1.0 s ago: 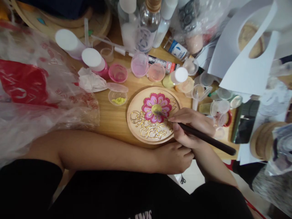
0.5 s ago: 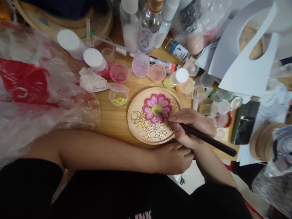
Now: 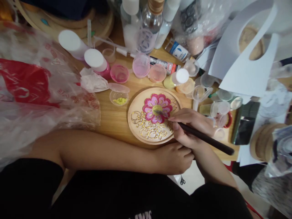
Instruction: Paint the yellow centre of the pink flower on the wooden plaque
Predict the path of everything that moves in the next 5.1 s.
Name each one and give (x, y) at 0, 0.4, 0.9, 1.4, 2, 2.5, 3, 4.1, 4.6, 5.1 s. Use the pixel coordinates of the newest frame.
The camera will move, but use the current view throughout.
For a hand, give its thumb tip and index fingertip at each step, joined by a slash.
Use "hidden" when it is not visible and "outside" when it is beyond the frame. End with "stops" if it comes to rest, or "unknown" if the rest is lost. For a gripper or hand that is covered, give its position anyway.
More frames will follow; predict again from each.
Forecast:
dark-handled palette knife: (195, 132) (197, 132) (201, 137) (200, 137) (199, 136) (202, 138) (200, 136) (200, 136) (197, 134) (197, 135)
right hand: (173, 122)/(171, 123) (175, 122)/(173, 123) (180, 127)/(176, 131) (179, 127)/(175, 131) (177, 126)/(174, 130) (179, 126)/(175, 131) (178, 124)/(175, 129) (179, 126)/(175, 129) stops

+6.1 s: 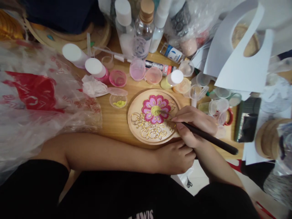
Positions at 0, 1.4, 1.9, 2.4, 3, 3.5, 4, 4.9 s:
dark-handled palette knife: (198, 131) (200, 134) (201, 132) (200, 131) (205, 133) (206, 114) (200, 121) (183, 139)
left hand: (192, 161)/(187, 158) (192, 159)/(187, 159) (191, 160)/(186, 159) (192, 161)/(186, 159) (192, 161)/(186, 158) (189, 159)/(193, 153) (152, 168)/(164, 159) (122, 148)/(123, 136)
right hand: (177, 122)/(173, 126) (180, 123)/(175, 129) (181, 122)/(176, 127) (180, 121)/(176, 127) (183, 121)/(179, 123) (191, 108)/(181, 111) (188, 117)/(180, 116) (171, 128)/(166, 129)

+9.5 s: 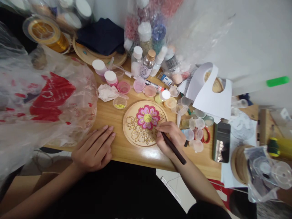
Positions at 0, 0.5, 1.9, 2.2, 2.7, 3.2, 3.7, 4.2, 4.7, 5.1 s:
dark-handled palette knife: (168, 142) (168, 141) (169, 143) (169, 143) (169, 144) (169, 144) (170, 144) (170, 142) (168, 142) (185, 134)
right hand: (159, 132)/(156, 132) (160, 131)/(157, 132) (160, 132)/(156, 133) (160, 132)/(156, 133) (160, 133)/(156, 134) (160, 134)/(156, 135) (160, 134)/(156, 134) (161, 132)/(158, 133) (160, 131)/(156, 132) (175, 125)/(174, 126)

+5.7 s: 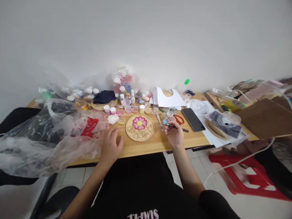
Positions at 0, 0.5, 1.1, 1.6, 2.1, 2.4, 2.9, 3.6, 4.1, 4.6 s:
small plastic cup of yellow pigment: (121, 120) (121, 120) (123, 117) (122, 112) (125, 109) (126, 107) (126, 107) (126, 107) (125, 119) (125, 122)
left hand: (121, 136)/(120, 130) (123, 123)/(122, 119) (123, 122)/(123, 118) (124, 120)/(123, 120) (123, 121)/(124, 117) (120, 121)/(122, 114) (130, 122)/(125, 111) (118, 118)/(123, 113) (120, 125)/(123, 121) (120, 128)/(125, 121)

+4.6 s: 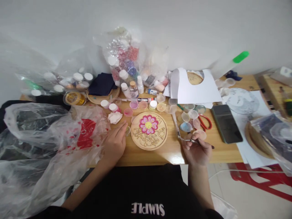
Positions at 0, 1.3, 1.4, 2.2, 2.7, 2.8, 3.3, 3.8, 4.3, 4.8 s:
small plastic cup of deep pink pigment: (128, 113) (131, 113) (130, 113) (132, 114) (132, 114) (132, 115) (132, 114) (131, 117) stops
left hand: (123, 133)/(130, 123) (127, 114)/(128, 108) (127, 113)/(129, 110) (129, 117)/(133, 113) (130, 118)/(134, 113) (132, 118)/(134, 112) (133, 117)/(134, 113) (130, 119)/(133, 116) (129, 121)/(129, 123) (130, 121)/(131, 119)

